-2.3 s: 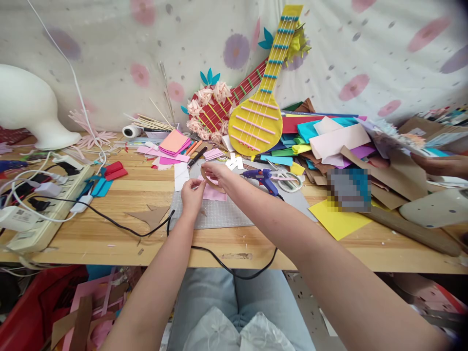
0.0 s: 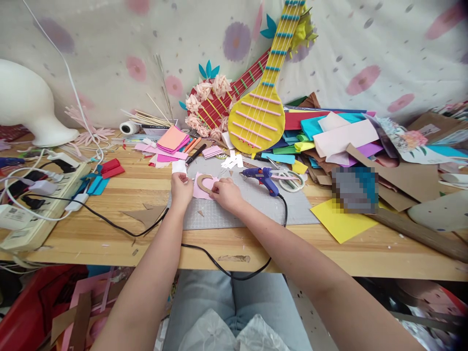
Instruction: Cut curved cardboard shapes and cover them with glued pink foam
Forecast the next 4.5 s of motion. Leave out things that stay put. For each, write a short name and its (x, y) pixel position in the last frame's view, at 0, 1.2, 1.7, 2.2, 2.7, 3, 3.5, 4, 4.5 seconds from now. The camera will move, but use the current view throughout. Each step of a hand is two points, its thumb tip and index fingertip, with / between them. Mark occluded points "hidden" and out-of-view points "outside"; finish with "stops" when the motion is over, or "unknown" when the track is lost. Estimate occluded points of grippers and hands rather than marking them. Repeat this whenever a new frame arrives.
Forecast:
curved brown cardboard piece: (201, 184) (205, 186) (206, 186) (206, 185) (202, 186) (201, 186) (202, 188) (206, 196) (212, 195)
pink foam sheet: (205, 187) (216, 181) (215, 181) (215, 181) (214, 181) (214, 181) (214, 182) (219, 186) (223, 184)
left hand: (193, 179)/(185, 174) (198, 177)/(189, 171) (200, 177)/(193, 170) (199, 178)/(191, 172) (195, 179)/(188, 169) (195, 179)/(186, 169) (198, 178)/(192, 171) (206, 179)/(199, 175) (209, 181)/(201, 175)
right hand: (210, 195)/(212, 194) (224, 182)/(228, 180) (228, 179)/(231, 179) (227, 179)/(230, 179) (226, 183)/(228, 182) (224, 183)/(226, 183) (224, 185)/(229, 181) (224, 182)/(230, 182) (229, 173)/(232, 178)

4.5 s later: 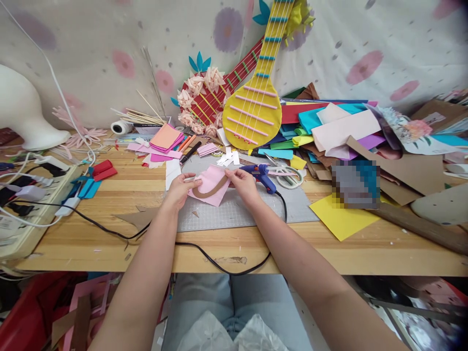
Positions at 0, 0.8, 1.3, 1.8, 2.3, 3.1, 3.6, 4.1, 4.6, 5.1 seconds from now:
curved brown cardboard piece: (206, 195) (224, 178) (224, 176) (215, 194) (215, 199) (213, 190) (214, 183) (217, 180) (212, 177) (224, 187)
pink foam sheet: (211, 185) (219, 173) (219, 171) (216, 183) (214, 189) (213, 181) (209, 179) (212, 176) (206, 172) (218, 181)
left hand: (203, 181)/(195, 174) (216, 187)/(208, 176) (216, 184)/(206, 176) (209, 181)/(201, 176) (212, 187)/(203, 179) (208, 186)/(203, 176) (214, 190)/(208, 177) (217, 188)/(204, 174) (212, 184)/(200, 173) (224, 193)/(223, 182)
right hand: (223, 171)/(227, 177) (216, 183)/(219, 175) (215, 184)/(218, 175) (218, 180)/(219, 177) (222, 174)/(228, 179) (222, 175)/(228, 178) (216, 181)/(219, 181) (219, 185)/(221, 183) (219, 190)/(210, 176) (221, 173)/(216, 178)

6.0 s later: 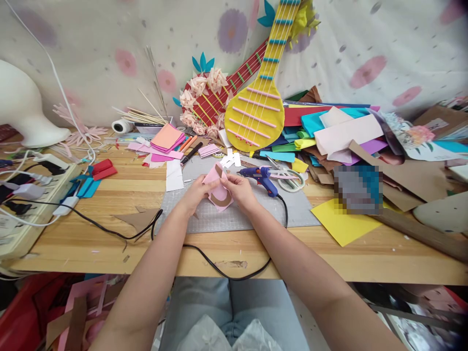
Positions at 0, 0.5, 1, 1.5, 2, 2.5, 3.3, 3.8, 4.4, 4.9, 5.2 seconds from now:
curved brown cardboard piece: (226, 201) (225, 204) (227, 202) (220, 191) (223, 194) (221, 185) (210, 170) (206, 169) (199, 163) (183, 159) (186, 161)
pink foam sheet: (218, 188) (220, 193) (219, 195) (211, 189) (212, 191) (209, 184) (199, 175) (196, 174) (190, 173) (177, 171) (180, 171)
white-handled scissors: (286, 177) (286, 177) (286, 177) (286, 177) (286, 177) (286, 177) (286, 177) (294, 165) (319, 93) (241, 154) (206, 181)
left hand: (221, 181)/(219, 179) (225, 168)/(218, 171) (222, 173)/(217, 172) (211, 173)/(206, 176) (207, 174)/(203, 175) (208, 175)/(202, 174) (192, 171)/(188, 168) (190, 172)/(186, 169) (186, 171)/(181, 169) (174, 174)/(171, 168) (176, 175)/(174, 169)
right hand: (219, 180)/(217, 181) (219, 180)/(215, 182) (218, 183)/(220, 181) (216, 192)/(218, 186) (216, 187)/(216, 186) (217, 188)/(222, 190) (297, 177)/(301, 174) (302, 166)/(304, 162) (315, 126)/(315, 115) unknown

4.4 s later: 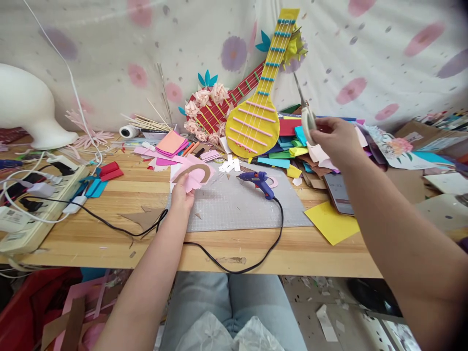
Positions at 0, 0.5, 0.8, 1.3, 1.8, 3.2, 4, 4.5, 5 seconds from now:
curved brown cardboard piece: (202, 167) (187, 163) (189, 164) (193, 166) (195, 167) (205, 171) (209, 175) (209, 175) (210, 179)
pink foam sheet: (194, 175) (181, 173) (184, 174) (187, 176) (188, 176) (197, 178) (201, 180) stops
white-handled scissors: (306, 110) (242, 158) (211, 182) (210, 179) (215, 179) (229, 182) (230, 183) (230, 183) (235, 188)
left hand: (189, 174)/(186, 172) (178, 176)/(176, 171) (180, 178)/(178, 171) (184, 179)/(182, 174) (186, 180)/(183, 175) (192, 178)/(188, 173) (197, 176)/(193, 172) stops

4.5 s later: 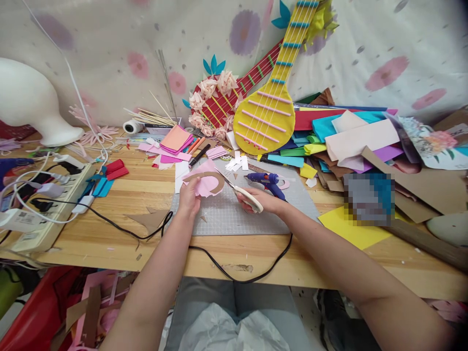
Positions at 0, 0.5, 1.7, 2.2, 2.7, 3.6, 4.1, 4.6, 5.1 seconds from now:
curved brown cardboard piece: (215, 175) (216, 180) (224, 186) (226, 190) (231, 194) (234, 196) (234, 198) stops
pink foam sheet: (207, 181) (208, 184) (216, 189) (217, 191) (221, 195) (224, 198) (224, 200) stops
white-handled scissors: (238, 190) (243, 195) (244, 194) (247, 196) (245, 195) (241, 194) stops
left hand: (202, 177)/(197, 173) (205, 177)/(200, 174) (214, 180)/(210, 177) (217, 183)/(213, 180) (222, 186)/(220, 184) (226, 189)/(224, 187) (226, 191)/(224, 189) stops
right hand: (236, 196)/(243, 199) (241, 203)/(249, 205) (242, 204)/(248, 204) (247, 206)/(255, 207) (242, 206)/(249, 206) (238, 202)/(245, 204) stops

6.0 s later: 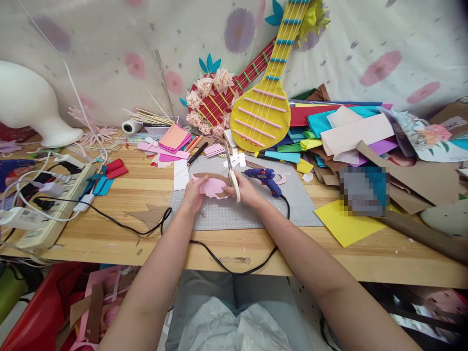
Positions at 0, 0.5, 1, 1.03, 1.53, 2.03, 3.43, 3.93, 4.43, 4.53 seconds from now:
curved brown cardboard piece: (222, 178) (218, 141) (213, 157) (213, 160) (212, 194) (204, 183) (210, 192) stops
pink foam sheet: (212, 186) (207, 138) (200, 167) (202, 171) (218, 203) (213, 186) (221, 196) stops
white-handled scissors: (232, 173) (233, 151) (227, 156) (226, 156) (221, 176) (238, 184) (244, 187) stops
left hand: (209, 174)/(208, 174) (207, 171)/(230, 179) (220, 186)/(235, 214) (213, 182)/(228, 206) (220, 187)/(220, 184) (203, 178)/(200, 177) (210, 187)/(206, 185) stops
right hand: (221, 188)/(229, 183) (217, 148)/(220, 149) (211, 167)/(221, 164) (213, 170)/(222, 166) (220, 192)/(223, 186) (231, 188)/(239, 193) (239, 194)/(248, 196) (239, 197)/(247, 196) (241, 195)/(249, 196) (242, 196)/(251, 197)

